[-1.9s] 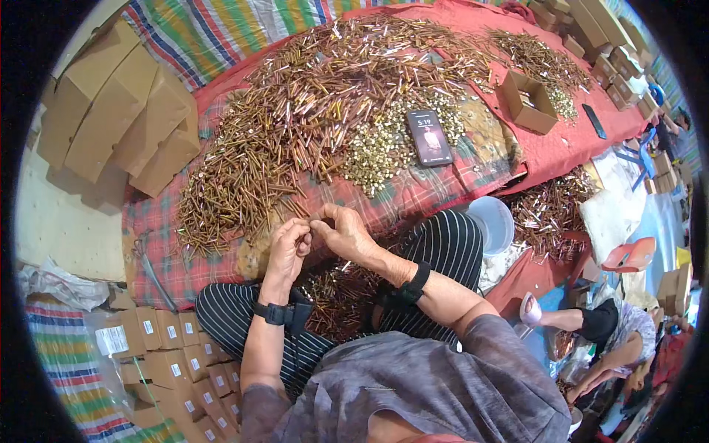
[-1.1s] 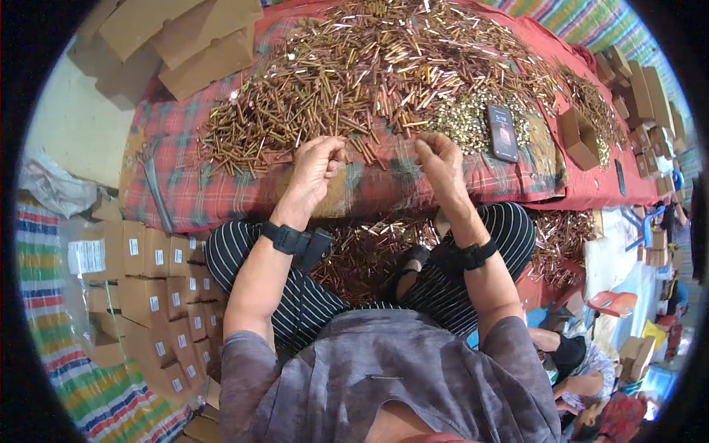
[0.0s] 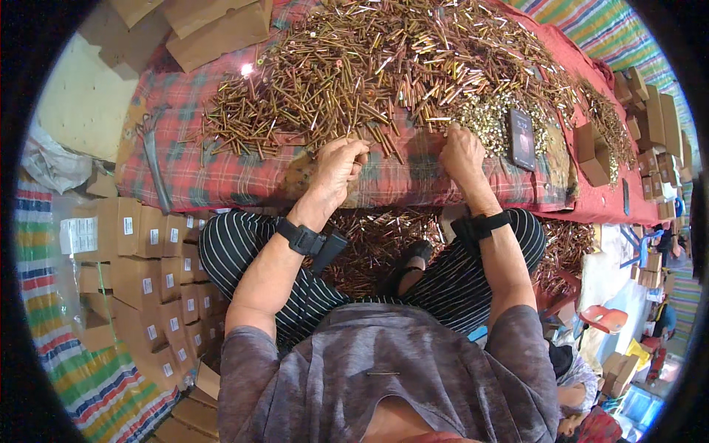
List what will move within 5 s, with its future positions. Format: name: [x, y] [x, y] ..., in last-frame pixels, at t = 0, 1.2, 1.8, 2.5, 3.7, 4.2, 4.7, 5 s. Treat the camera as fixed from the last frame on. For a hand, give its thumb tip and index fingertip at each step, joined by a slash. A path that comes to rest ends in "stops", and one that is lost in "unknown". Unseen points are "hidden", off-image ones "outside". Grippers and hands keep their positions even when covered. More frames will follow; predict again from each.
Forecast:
brass-colored sleeved anchor bolt: [363, 150] [386, 152] [383, 160] [376, 203] hidden hidden hidden hidden
copper-colored metal sleeve: hidden hidden hidden hidden [407, 137] [390, 146] hidden hidden
left hand: [364, 145]/[362, 152] [380, 149]/[382, 150] [379, 153]/[380, 155] [381, 169]/[381, 169] [367, 138]/[366, 133] [384, 146]/[389, 147] [371, 145]/[373, 145] [372, 146]/[378, 145]
right hand: [450, 143]/[453, 137] [395, 153]/[394, 148] [395, 157]/[399, 153] [408, 141]/[415, 147] [415, 134]/[418, 124] [395, 147]/[391, 144] [446, 136]/[448, 134] [447, 139]/[448, 134]

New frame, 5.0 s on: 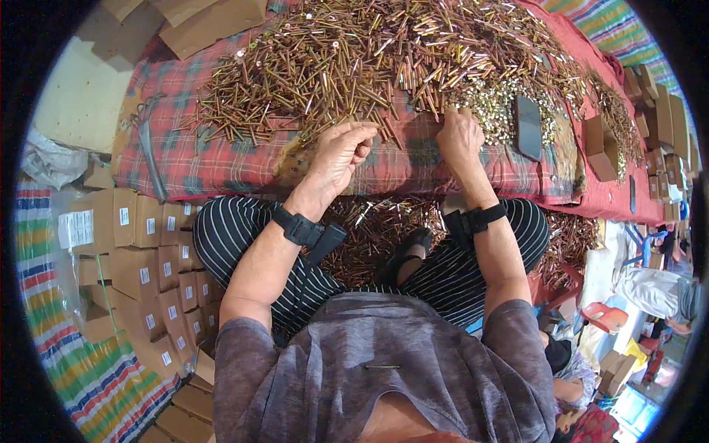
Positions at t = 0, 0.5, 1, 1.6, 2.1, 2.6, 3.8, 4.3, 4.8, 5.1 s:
brass-colored bolt: [371, 131] [373, 132] [385, 134] [386, 138] [387, 149] [384, 148] hidden hidden hidden hidden
brass-colored bolt: hidden hidden hidden hidden hidden hidden [365, 128] [379, 127] [382, 133] [380, 140]
copper-colored metal sleeve: hidden hidden hidden hidden hidden hidden [419, 118] [402, 126] [397, 132] [390, 138]
left hand: [370, 130]/[376, 129] [372, 131]/[376, 132] [380, 133]/[382, 133] [381, 136]/[379, 139] [383, 141]/[382, 144] [383, 148]/[384, 152] [363, 128]/[372, 126] [381, 127]/[383, 126] [383, 133]/[387, 129] [389, 143]/[392, 140]
right hand: [451, 125]/[452, 120] [442, 121]/[448, 119] [397, 134]/[398, 131] [398, 141]/[400, 133] [395, 138]/[395, 132] [390, 139]/[404, 140] [427, 128]/[426, 118] [421, 132]/[414, 123] [423, 140]/[411, 125] [409, 148]/[404, 134]

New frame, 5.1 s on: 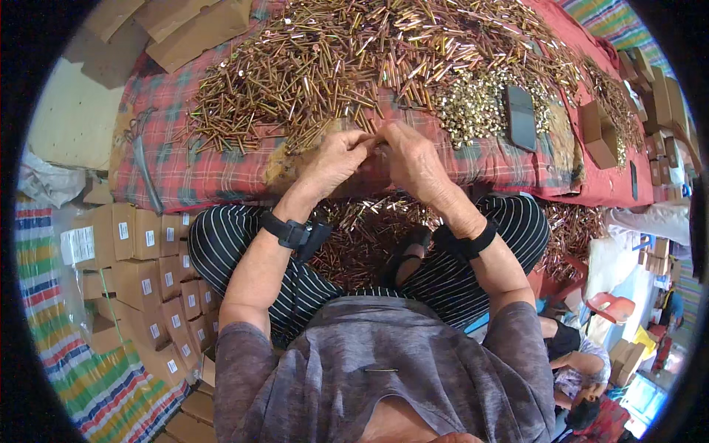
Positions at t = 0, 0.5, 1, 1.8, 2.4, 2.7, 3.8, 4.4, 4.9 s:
brass-colored bolt: [364, 141] [359, 135] [368, 134] [385, 167] hidden hidden hidden hidden hidden
brass-colored bolt: hidden hidden hidden hidden hidden hidden [354, 118] [365, 139] [360, 133]
copper-colored metal sleeve: hidden hidden hidden hidden hidden hidden [392, 120] [377, 134] hidden
left hand: [373, 143]/[377, 139] [360, 134]/[364, 134] [361, 135]/[361, 135] [381, 175]/[388, 165] [324, 133]/[316, 128] [325, 127]/[319, 123] [356, 127]/[358, 115] [364, 139]/[370, 135] [355, 133]/[363, 134]
right hand: [394, 147]/[387, 133] [437, 113]/[436, 110] [379, 137]/[377, 128] [384, 134]/[395, 144] [420, 116]/[420, 110] [403, 120]/[406, 103] [401, 115]/[403, 104] [390, 126]/[388, 120] [444, 125]/[445, 122]

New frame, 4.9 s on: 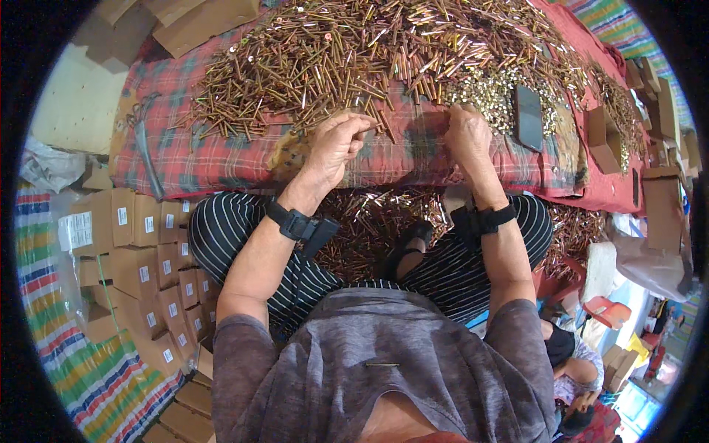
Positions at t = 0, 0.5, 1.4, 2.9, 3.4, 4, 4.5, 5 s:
left hand: [365, 123]/[373, 125] [368, 125]/[373, 126] [371, 129]/[373, 129] [350, 131]/[345, 127] [329, 120]/[325, 120] [371, 125]/[379, 120] [373, 125]/[378, 123] [364, 126]/[368, 127]
right hand: [453, 121]/[454, 118] [399, 126]/[394, 121] [389, 133]/[384, 128] [399, 111]/[411, 115] [416, 113]/[419, 101] [399, 109]/[411, 97] [393, 120]/[398, 116] [451, 112]/[452, 109]

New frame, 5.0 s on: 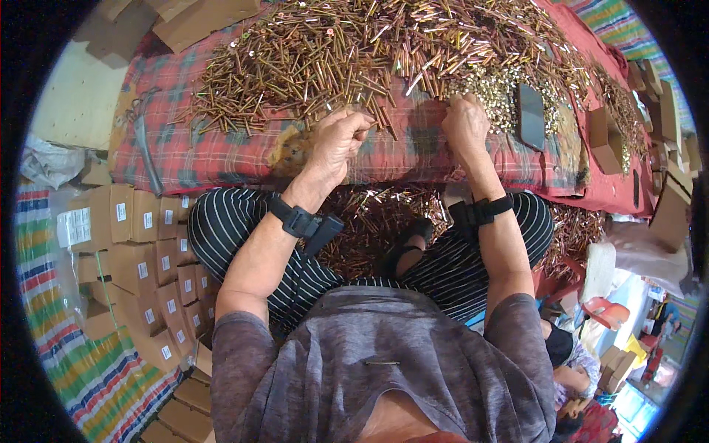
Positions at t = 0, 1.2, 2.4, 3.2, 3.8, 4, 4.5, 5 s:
brass-colored bolt: hidden hidden hidden [349, 99] [369, 112] [371, 116] stops
copper-colored metal sleeve: hidden hidden hidden [398, 104] [382, 112] [383, 115] [380, 124] hidden
left hand: [366, 123]/[369, 123] [370, 127]/[370, 127] [345, 111]/[340, 102] [348, 103]/[342, 96] [364, 119]/[373, 111] [363, 118]/[373, 111] [366, 121]/[376, 121] [369, 107]/[387, 114]
right hand: [454, 110]/[454, 106] [385, 129]/[386, 131] [400, 95]/[408, 95] [407, 115]/[410, 106] [405, 119]/[393, 105] [405, 119]/[393, 104] [384, 125]/[383, 124] [375, 125]/[376, 125]

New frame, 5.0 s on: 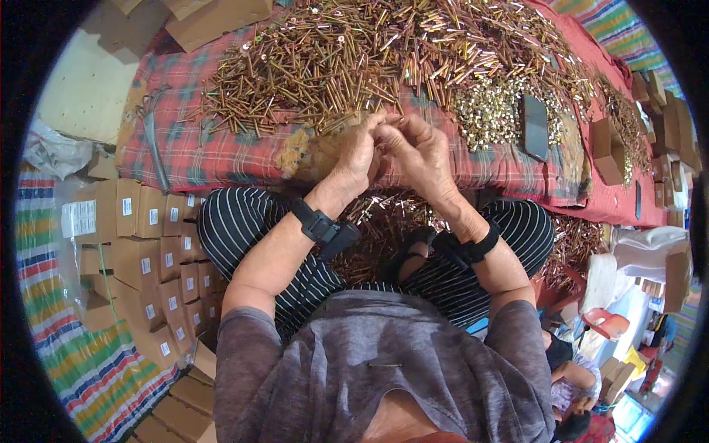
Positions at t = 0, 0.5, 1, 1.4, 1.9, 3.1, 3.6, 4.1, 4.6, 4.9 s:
brass-colored bolt: [384, 124] [384, 119] [388, 127] [381, 127] [387, 129] [387, 178] hidden hidden hidden hidden
brass-colored bolt: hidden hidden hidden hidden hidden hidden [339, 119] [349, 131] [333, 116] [376, 126]
left hand: [378, 114]/[395, 121] [372, 111]/[384, 112] [390, 131]/[392, 129] [380, 124]/[383, 128] [379, 127]/[382, 127] [380, 148]/[380, 148] [332, 119]/[324, 109] [349, 121]/[344, 116] [329, 104]/[330, 99] [359, 129]/[370, 124]
right hand: [384, 131]/[385, 131] [415, 120]/[427, 125] [436, 122]/[438, 121] [448, 120]/[451, 114] [403, 128]/[401, 123] [403, 120]/[411, 132] [429, 102]/[433, 93] [419, 116]/[421, 108] [418, 118]/[422, 110] [413, 113]/[417, 98]

